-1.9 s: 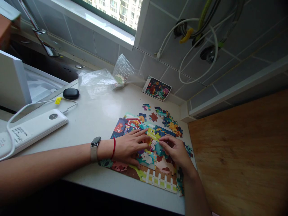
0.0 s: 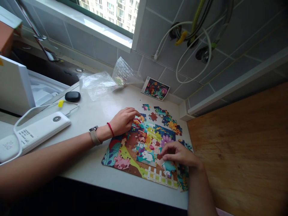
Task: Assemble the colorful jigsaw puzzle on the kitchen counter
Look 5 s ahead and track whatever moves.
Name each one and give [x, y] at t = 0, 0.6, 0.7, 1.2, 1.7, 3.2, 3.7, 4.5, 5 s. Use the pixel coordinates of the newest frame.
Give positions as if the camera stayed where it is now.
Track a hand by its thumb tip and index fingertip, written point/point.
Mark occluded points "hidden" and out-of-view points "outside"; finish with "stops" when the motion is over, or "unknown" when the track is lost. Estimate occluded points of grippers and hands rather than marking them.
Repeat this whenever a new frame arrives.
teal puzzle piece: [169, 165] [181, 144] [183, 147] [167, 154] [148, 148] [149, 141] [149, 147] [152, 148] [147, 144]
left hand: [134, 118]/[141, 118] [136, 127]/[143, 125] [131, 123]/[143, 119] [145, 141]/[150, 137] [147, 147]/[149, 147] [148, 141]/[150, 135] [149, 146]/[150, 140] [141, 129]/[145, 130] [137, 124]/[140, 125]
right hand: [162, 158]/[161, 157] [182, 136]/[179, 137] [181, 139]/[180, 140] [165, 144]/[166, 145] [160, 117]/[160, 116] [166, 147]/[167, 142] [165, 147]/[167, 141] [155, 146]/[154, 139] [149, 140]/[146, 135]

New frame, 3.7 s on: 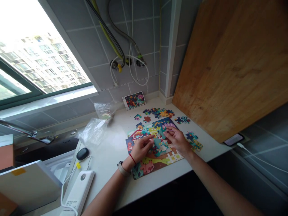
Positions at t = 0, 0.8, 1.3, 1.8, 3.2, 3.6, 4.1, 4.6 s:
left hand: [154, 141]/[155, 137] [143, 135]/[146, 133] [139, 134]/[141, 133] [140, 135]/[142, 133] [141, 135]/[143, 133] [143, 134]/[145, 133] [158, 152]/[162, 146] [159, 152]/[161, 147]
right hand: [163, 133]/[164, 128] [158, 138]/[156, 134] [154, 138]/[150, 136] [155, 136]/[151, 135] [162, 135]/[157, 135] [169, 160]/[161, 154] stops

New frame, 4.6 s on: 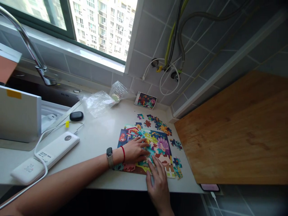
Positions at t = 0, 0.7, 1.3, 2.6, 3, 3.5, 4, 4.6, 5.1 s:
left hand: [146, 158]/[150, 155] [146, 165]/[150, 156] [141, 139]/[145, 137] [140, 149]/[143, 143] [140, 143]/[144, 141] [142, 144]/[144, 143] [143, 146]/[146, 146] [143, 154]/[146, 152] [143, 154]/[145, 150]
right hand: [150, 171]/[147, 159] [150, 170]/[147, 159] [154, 172]/[151, 164] [155, 173]/[150, 167] [155, 173]/[150, 168] [153, 172]/[149, 165] [151, 171]/[147, 162] stops

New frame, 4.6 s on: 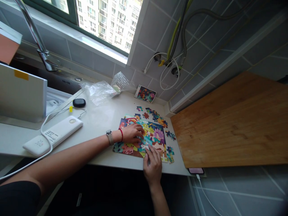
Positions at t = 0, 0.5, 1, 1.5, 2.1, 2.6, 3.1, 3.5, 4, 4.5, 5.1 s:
joined puzzle section with white rabbit: [144, 147] [144, 147] [144, 147] [145, 147] [146, 152] [149, 155] stops
teal puzzle piece: [147, 140] [147, 140] [147, 140] [148, 141] [148, 145] [150, 148] stops
blue and green cluster of puzzle pieces: [170, 154] [170, 154] [170, 154] [170, 154] [170, 154] [170, 154] [172, 153] [173, 150] [172, 145] [157, 136] [156, 131]
left hand: [141, 141]/[143, 139] [140, 141]/[143, 138] [139, 141]/[142, 138] [142, 143]/[145, 140] [141, 135]/[143, 135] [142, 132]/[142, 133] [142, 133]/[142, 134] [142, 133]/[142, 134] [142, 133]/[142, 134] [142, 133]/[143, 134] [146, 133]/[146, 133]
right hand: [148, 155]/[144, 148] [148, 155]/[144, 148] [147, 155]/[144, 147] [145, 155]/[143, 147] [147, 162]/[145, 153] [159, 162]/[158, 152] [170, 153]/[173, 149] [170, 150]/[172, 145] [171, 146]/[172, 142] [158, 136]/[159, 132] [162, 122]/[157, 124]

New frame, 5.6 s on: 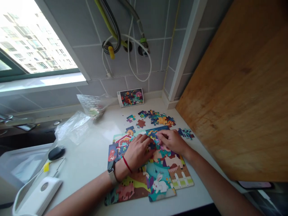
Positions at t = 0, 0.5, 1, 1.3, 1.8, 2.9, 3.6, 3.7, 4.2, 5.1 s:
blue and green cluster of puzzle pieces: [155, 143] [152, 144] [153, 147] stops
left hand: [154, 151]/[153, 144] [149, 147]/[150, 140] [146, 150]/[153, 147] [145, 147]/[154, 146] [147, 151]/[155, 144] [151, 146]/[153, 141] [153, 150]/[150, 141] [151, 151]/[152, 140] [146, 151]/[153, 141] [155, 150]/[155, 145]
right hand: [156, 134]/[156, 140] [157, 133]/[156, 139] [160, 130]/[159, 135] [160, 131]/[158, 135] [160, 130]/[158, 136] [159, 132]/[158, 136] stops

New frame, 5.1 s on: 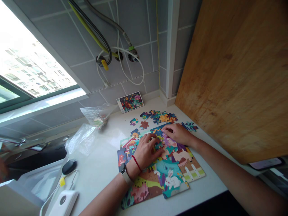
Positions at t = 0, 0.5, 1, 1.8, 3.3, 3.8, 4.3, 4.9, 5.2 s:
left hand: [162, 148]/[160, 143] [159, 145]/[158, 141] [160, 146]/[163, 142] [151, 138]/[154, 136] [171, 206]/[172, 170] [168, 207]/[167, 187] [168, 204]/[167, 188] [166, 197]/[166, 185] [142, 153]/[145, 145]
right hand: [162, 130]/[162, 134] [162, 130]/[162, 134] [162, 131]/[161, 134] [165, 124]/[164, 128] [163, 125]/[164, 126] [163, 125]/[164, 126] [160, 137]/[159, 130] [170, 170]/[153, 139] [170, 169]/[153, 140]

